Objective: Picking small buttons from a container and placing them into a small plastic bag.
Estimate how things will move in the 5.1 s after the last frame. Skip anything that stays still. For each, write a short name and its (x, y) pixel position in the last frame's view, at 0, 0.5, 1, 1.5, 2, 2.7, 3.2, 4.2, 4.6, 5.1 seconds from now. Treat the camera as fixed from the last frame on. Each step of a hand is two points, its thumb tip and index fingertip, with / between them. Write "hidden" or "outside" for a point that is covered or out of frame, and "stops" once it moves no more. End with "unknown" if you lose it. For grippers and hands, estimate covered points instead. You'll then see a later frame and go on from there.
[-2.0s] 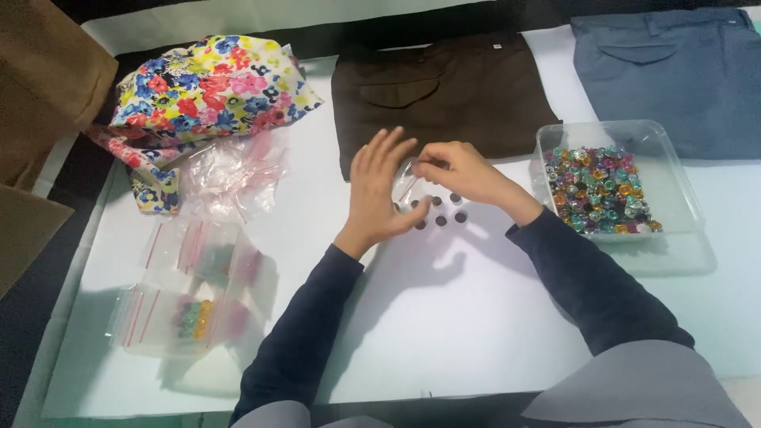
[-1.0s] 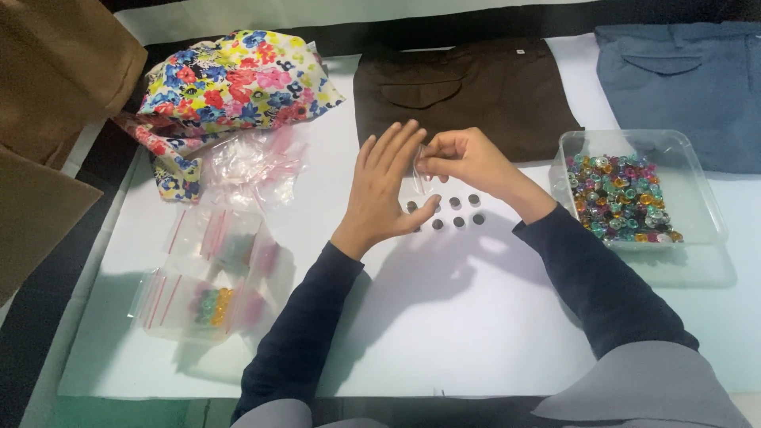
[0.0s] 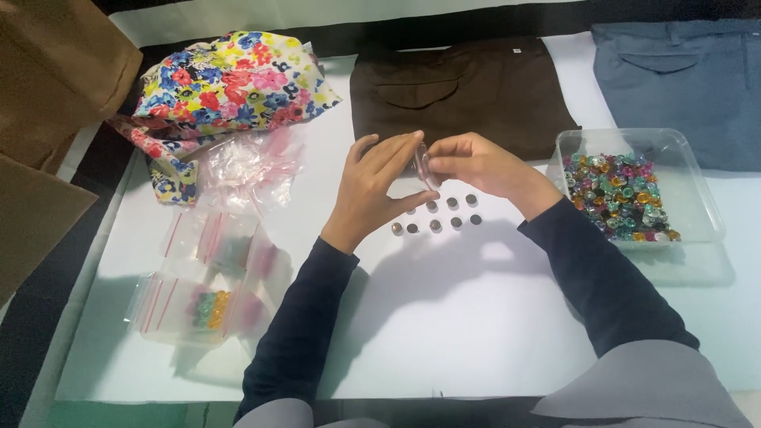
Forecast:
small clear zip bag: (414, 174) (415, 175) (430, 172) (420, 183) (422, 177) (421, 188) (421, 176) (421, 172) (413, 174) (413, 164)
left hand: (433, 194)/(424, 136) (439, 192)/(428, 140) (442, 182)/(434, 145) (449, 198)/(436, 155) (423, 166)/(418, 165) (427, 176)/(427, 187) (418, 168)/(410, 178) (437, 201)/(425, 139) (428, 193)/(417, 151) (431, 210)/(409, 157)
right hand: (426, 161)/(417, 171) (426, 157)/(430, 170) (439, 149)/(449, 163) (436, 164)/(443, 167) (430, 171)/(437, 174) (426, 193)/(429, 194) (425, 177)/(428, 177) (425, 181)/(420, 166) (420, 178)/(417, 167) (428, 161)/(427, 153)

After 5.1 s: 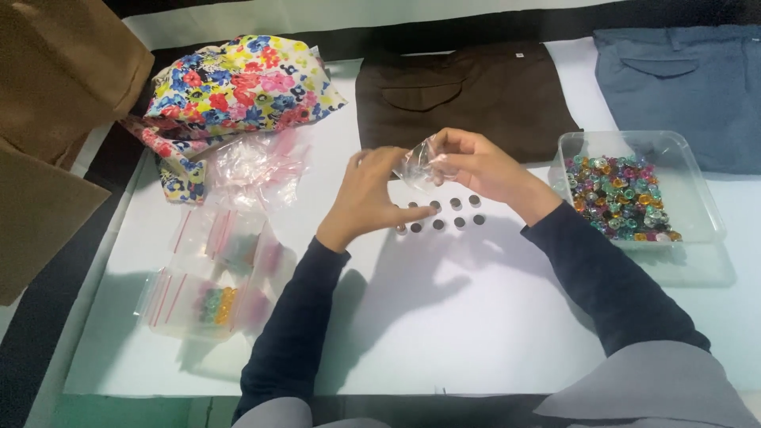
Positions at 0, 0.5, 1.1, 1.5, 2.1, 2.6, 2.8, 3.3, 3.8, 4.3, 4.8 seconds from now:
small clear zip bag: (416, 166) (412, 160) (417, 179) (410, 183) (389, 195) (371, 196) (367, 201) (371, 205) (382, 201) (364, 196) (378, 198)
small dark round button: (396, 210) (396, 210) (396, 210) (396, 210) (396, 210) (396, 210) (395, 209) (384, 196) hidden hidden hidden
small dark round button: (413, 206) (413, 206) (413, 206) (413, 206) (413, 206) (413, 206) hidden hidden hidden (411, 205) (381, 187)
left hand: (434, 211)/(413, 159) (390, 189)/(388, 179) (434, 199)/(424, 147) (419, 198)/(416, 163) (405, 206)/(403, 176) (390, 201)/(373, 175) (389, 200)/(370, 180) (385, 198)/(370, 184) (403, 198)/(381, 185) (380, 182)/(357, 172) (394, 192)/(379, 184)
right hand: (432, 163)/(431, 155) (441, 157)/(442, 153) (422, 180)/(417, 171) (420, 188)/(410, 176) (386, 191)/(383, 164) (396, 197)/(389, 182) (401, 216)/(396, 206) (390, 201)/(388, 195) (384, 198)/(384, 182) (408, 212)/(402, 195) (384, 196)/(386, 186)

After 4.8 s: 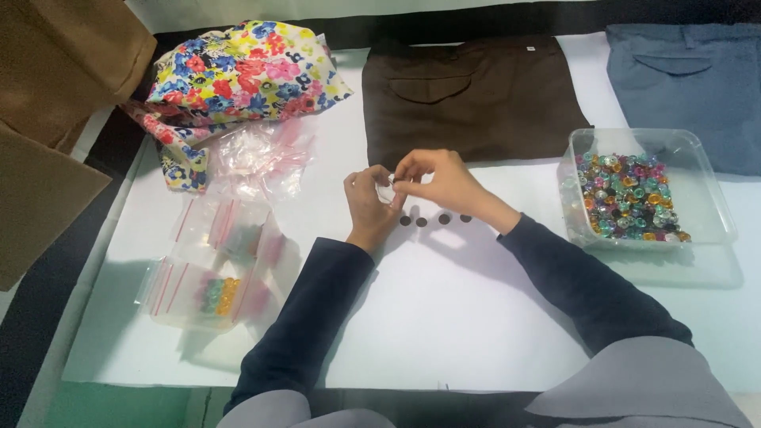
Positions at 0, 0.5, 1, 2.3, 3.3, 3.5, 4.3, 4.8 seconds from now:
small clear zip bag: (385, 190) (362, 186) (378, 189) (386, 190) (389, 190) (411, 191) (383, 186) (415, 193)
small dark round button: hidden hidden hidden hidden (427, 186) (411, 178) hidden hidden
small dark round button: (421, 221) (421, 221) (421, 221) (398, 179) hidden hidden hidden hidden
small dark round button: (445, 219) (445, 219) (445, 219) (445, 219) (445, 219) (445, 219) (435, 212) (417, 174)
left hand: (401, 184)/(386, 176) (379, 168)/(357, 163) (393, 178)/(376, 171) (402, 182)/(386, 178) (407, 180)/(392, 172) (431, 188)/(415, 172) (398, 181)/(385, 169) (431, 195)/(417, 176)
right hand: (393, 188)/(396, 178) (405, 205)/(405, 197) (402, 173)/(398, 166) (401, 183)/(402, 172) (428, 188)/(428, 182) (415, 181)/(415, 173) (431, 211)/(430, 208) (419, 177)/(420, 171)

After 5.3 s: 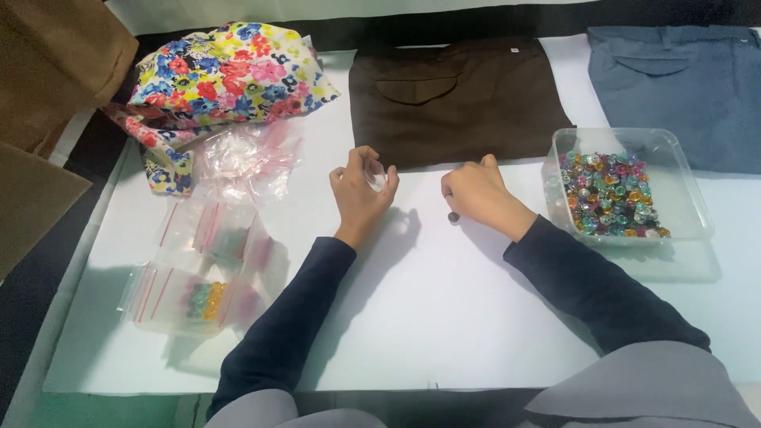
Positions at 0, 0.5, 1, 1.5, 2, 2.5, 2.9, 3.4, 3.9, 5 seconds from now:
small clear zip bag: (376, 177) (404, 191) (394, 182) (410, 188) (414, 187) (404, 182) (424, 191) (399, 175) (427, 195) (435, 163)
small dark round button: (449, 197) (415, 174) hidden hidden hidden hidden hidden hidden hidden hidden
small dark round button: (453, 216) (453, 216) (453, 216) (441, 178) hidden hidden hidden hidden hidden hidden
small dark round button: (472, 214) (472, 214) (472, 214) (472, 214) (472, 214) (472, 214) (472, 212) (472, 210) (426, 188) hidden
left hand: (391, 169)/(376, 157) (419, 192)/(406, 175) (410, 177)/(396, 161) (423, 186)/(411, 169) (429, 185)/(417, 167) (419, 178)/(406, 160) (440, 195)/(427, 171) (416, 173)/(402, 154) (444, 200)/(432, 172) (443, 170)/(442, 172)
right hand: (453, 199)/(448, 199) (418, 180)/(420, 172) (450, 207)/(443, 199) (441, 184)/(444, 175) (450, 172)/(451, 168) (454, 182)/(450, 167) (429, 182)/(426, 177) (474, 218)/(467, 215) (428, 189)/(430, 179) (450, 151)/(445, 152)

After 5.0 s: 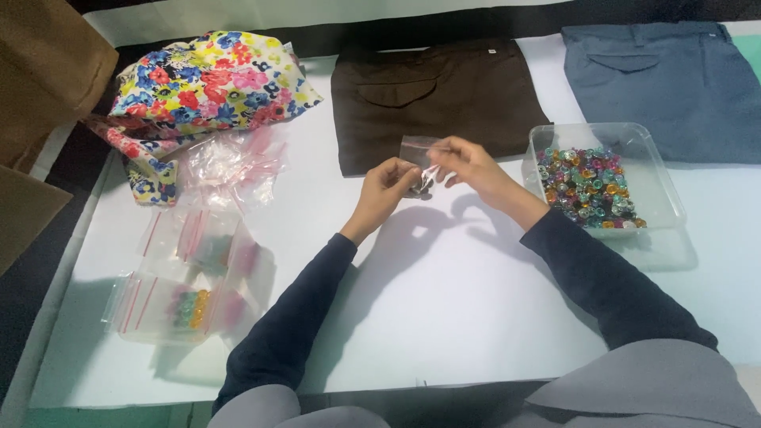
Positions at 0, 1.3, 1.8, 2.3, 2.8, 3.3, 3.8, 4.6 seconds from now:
small clear zip bag: (417, 166) (426, 179) (428, 177) (426, 181) (429, 173) (430, 178) stops
left hand: (426, 173)/(425, 175) (420, 208)/(424, 195) (423, 211)/(424, 199) (425, 212)/(422, 206) (414, 193)/(424, 191) (423, 201)/(421, 201) (428, 207)/(422, 208) (426, 209)/(425, 204)
right hand: (431, 155)/(427, 155) (432, 197)/(426, 192) (431, 196)/(424, 195) (432, 192)/(423, 194) (432, 189)/(423, 188) (431, 200)/(422, 195) stops

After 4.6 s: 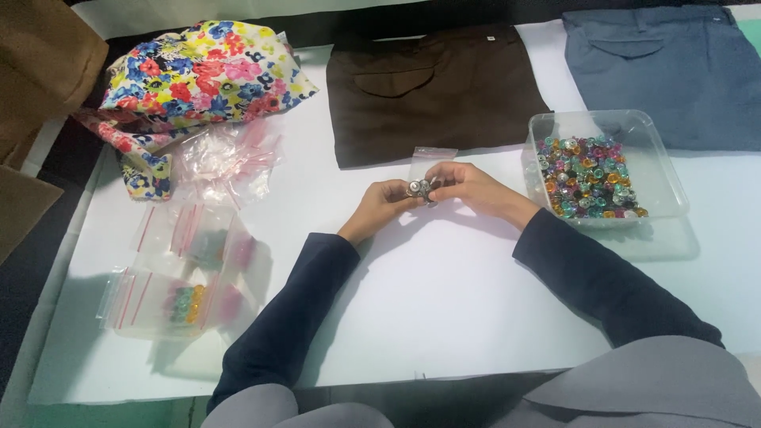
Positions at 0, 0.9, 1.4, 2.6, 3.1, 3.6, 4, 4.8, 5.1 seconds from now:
small clear zip bag: (428, 176) (413, 167) (409, 172) (409, 166) (418, 174) (424, 171) (423, 174) (423, 193) (415, 198)
left hand: (423, 202)/(423, 198) (418, 196)/(416, 188) (414, 194)/(408, 195) (410, 182)/(415, 181) (416, 186)/(415, 171) (412, 184)/(416, 180) (409, 188)/(413, 178) (413, 184)/(414, 176) (406, 183)/(408, 184)
right hand: (429, 196)/(422, 186) (425, 197)/(419, 181) (420, 197)/(416, 189) (418, 182)/(417, 185) (414, 185)/(408, 183) (428, 167)/(421, 172) (427, 172)/(419, 172) (424, 185)/(420, 181) (430, 172)/(425, 170)

